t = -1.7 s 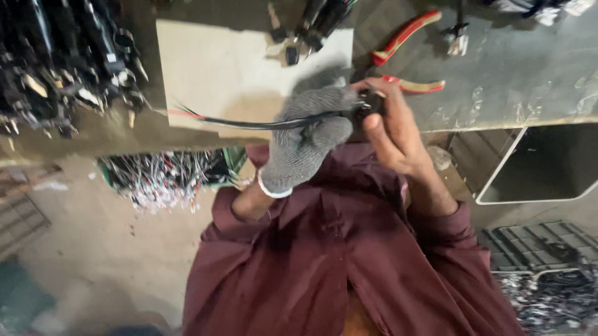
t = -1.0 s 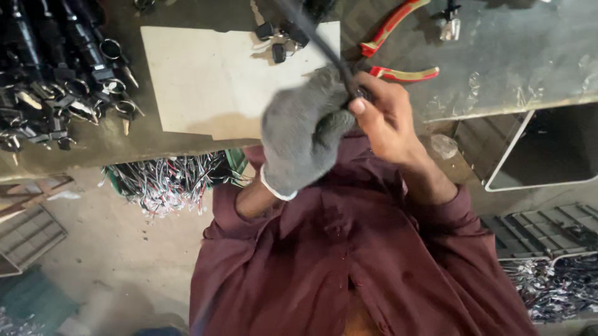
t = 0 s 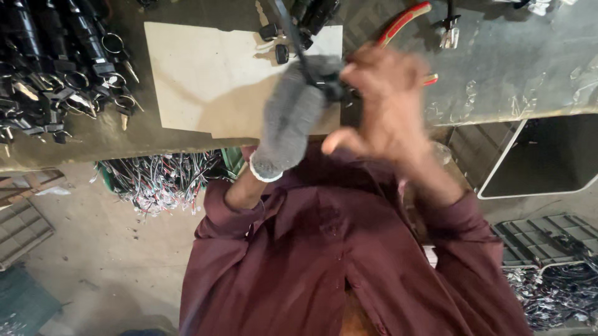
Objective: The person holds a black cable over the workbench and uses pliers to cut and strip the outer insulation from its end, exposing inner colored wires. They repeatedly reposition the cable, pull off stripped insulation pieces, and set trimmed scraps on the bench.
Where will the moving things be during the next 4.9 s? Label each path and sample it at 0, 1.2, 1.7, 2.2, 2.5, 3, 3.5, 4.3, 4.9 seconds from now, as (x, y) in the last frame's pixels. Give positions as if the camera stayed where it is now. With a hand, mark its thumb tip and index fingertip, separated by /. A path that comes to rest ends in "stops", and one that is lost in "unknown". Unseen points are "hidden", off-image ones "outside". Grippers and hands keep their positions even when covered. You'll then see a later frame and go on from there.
red and yellow pliers: (391, 35) (370, 118) (373, 123) (366, 130) (366, 129) (370, 68) stops
black cable with ignition lock: (304, 61) (377, 84) (386, 86) (391, 84) (407, 118) (273, 87) (138, 56) stops
black cable with ignition lock: hidden hidden hidden hidden hidden hidden hidden (297, 140) (415, 195)
left hand: (317, 95)/(324, 72) (342, 150)/(328, 91) (348, 143)/(333, 98) (341, 141)/(335, 90) (346, 166)/(352, 106) (179, 63)/(92, 26) (286, 54)/(272, 31) (265, 120)/(278, 89) (406, 217)/(410, 202)
right hand: (327, 136)/(358, 63) (354, 114)/(366, 92) (356, 122)/(371, 105) (347, 130)/(365, 109) (342, 119)/(360, 103) unknown

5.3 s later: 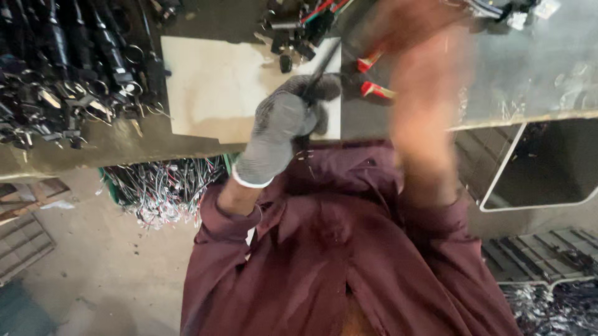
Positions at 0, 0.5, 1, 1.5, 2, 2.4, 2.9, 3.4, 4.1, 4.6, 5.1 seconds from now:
red and yellow pliers: (366, 77) (366, 77) (366, 77) (366, 77) (366, 77) (370, 87) (369, 117) (368, 124) (365, 128) (375, 138) (363, 128)
black cable with ignition lock: (320, 71) (255, 125) (278, 61) (265, 84) (311, 57) (310, 70) (398, 101) (366, 86) (376, 99) (395, 99) (382, 90)
left hand: (293, 104)/(326, 89) (320, 135)/(306, 117) (339, 126)/(331, 87) (342, 132)/(343, 100) (330, 113)/(339, 89) (312, 105)/(317, 94) (359, 166)/(340, 101) (351, 150)/(327, 88) (354, 153)/(326, 106) (341, 146)/(337, 117) (342, 147)/(325, 92)
right hand: (425, 78)/(442, 48) (349, 125)/(346, 95) (362, 115)/(352, 92) (338, 121)/(335, 122) (353, 111)/(348, 92) (352, 105)/(382, 64) (353, 120)/(367, 104) (358, 119)/(355, 104) (357, 137)/(361, 116) (358, 124)/(378, 123) (349, 127)/(361, 112)

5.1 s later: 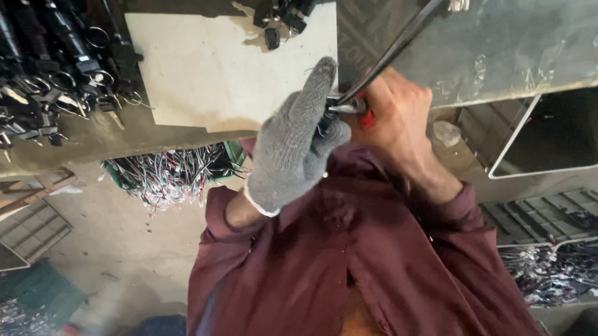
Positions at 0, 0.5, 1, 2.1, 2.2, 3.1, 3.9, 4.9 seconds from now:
red and yellow pliers: (363, 108) (356, 90) (380, 45) stops
black cable with ignition lock: hidden hidden outside (235, 102) (378, 155) (248, 72) (269, 72) (336, 45)
left hand: (340, 131)/(318, 70) (336, 117)/(312, 57) (279, 46)/outside (284, 121)/(287, 97) (354, 167)/(361, 142) (322, 99)/(312, 73) (350, 121)/(341, 93) (347, 103)/(354, 86)
right hand: (348, 106)/(361, 88) (332, 82)/(355, 60) outside (339, 138)/(355, 102) (389, 170)/(381, 149) (328, 114)/(333, 87) (354, 117)/(353, 86) (358, 116)/(346, 84)

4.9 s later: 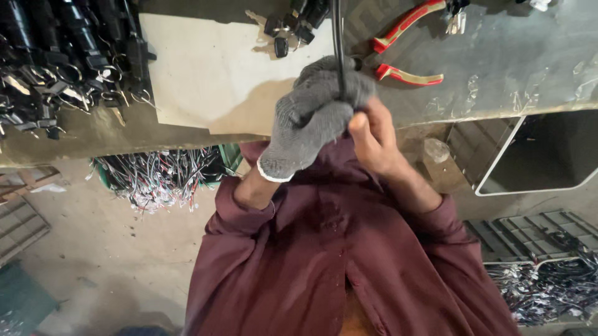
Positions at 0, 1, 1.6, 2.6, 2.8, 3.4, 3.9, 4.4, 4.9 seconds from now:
red and yellow pliers: (382, 59) (367, 113) (355, 110) (361, 125) (362, 128) (347, 72) stops
black cable with ignition lock: (339, 56) (394, 95) (366, 80) (382, 121) (406, 128) (257, 69) (147, 25) stops
black cable with ignition lock: hidden hidden hidden hidden hidden hidden (384, 107) (313, 115) (289, 75)
left hand: (347, 112)/(354, 97) (320, 133)/(330, 124) (333, 155)/(310, 94) (336, 170)/(338, 109) (325, 175)/(332, 116) (148, 60)/(42, 17) (322, 79)/(284, 27) (329, 94)/(343, 93) (309, 132)/(308, 119)
right hand: (356, 126)/(344, 95) (335, 131)/(366, 103) (345, 107)/(355, 96) (335, 117)/(349, 103) (341, 121)/(350, 107) unknown

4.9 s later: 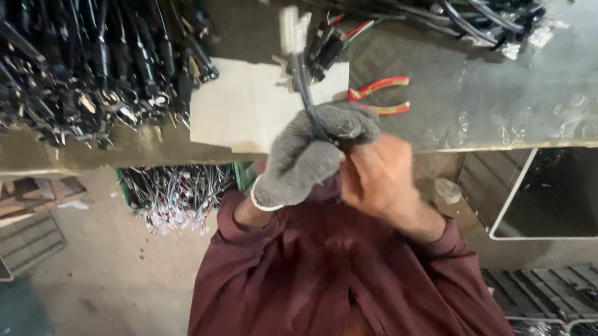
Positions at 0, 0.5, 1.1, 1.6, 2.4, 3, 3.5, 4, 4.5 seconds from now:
red and yellow pliers: (359, 101) (359, 101) (359, 101) (359, 101) (359, 101) (359, 101) (408, 99) (373, 141) (365, 143)
black cable with ignition lock: (310, 107) (424, 220) (280, 112) (269, 124) (283, 124) (326, 86) (361, 99) (386, 119) (382, 118)
left hand: (325, 160)/(325, 148) (397, 233)/(408, 220) (331, 122)/(326, 106) (356, 150)/(348, 125) (344, 159)/(348, 132) (336, 141)/(340, 112) (339, 152)/(346, 142) (327, 174)/(342, 159) (351, 168)/(335, 124)
right hand: (336, 157)/(346, 141) (522, 245)/(522, 241) (350, 135)/(364, 103) (358, 148)/(357, 119) (350, 152)/(333, 135) (351, 152)/(359, 113) (404, 115)/(416, 85) (350, 139)/(378, 128) (351, 143)/(363, 136)

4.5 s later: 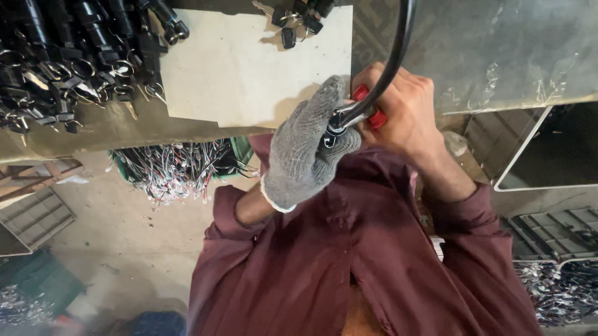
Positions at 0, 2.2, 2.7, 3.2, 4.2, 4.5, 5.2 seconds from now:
red and yellow pliers: (368, 107) (389, 36) stops
black cable with ignition lock: hidden hidden (432, 71) (329, 42) (469, 150) (451, 131) (256, 73)
left hand: (352, 136)/(332, 84) (352, 61)/outside (367, 144)/(366, 127) (334, 106)/(334, 73) (418, 181)/(433, 173) (386, 154)/(388, 139) (347, 105)/(330, 78)
right hand: (351, 105)/(364, 95) outside (468, 28)/(415, 88) (363, 104)/(380, 110) outside/(575, 134) outside (360, 103)/(358, 73)

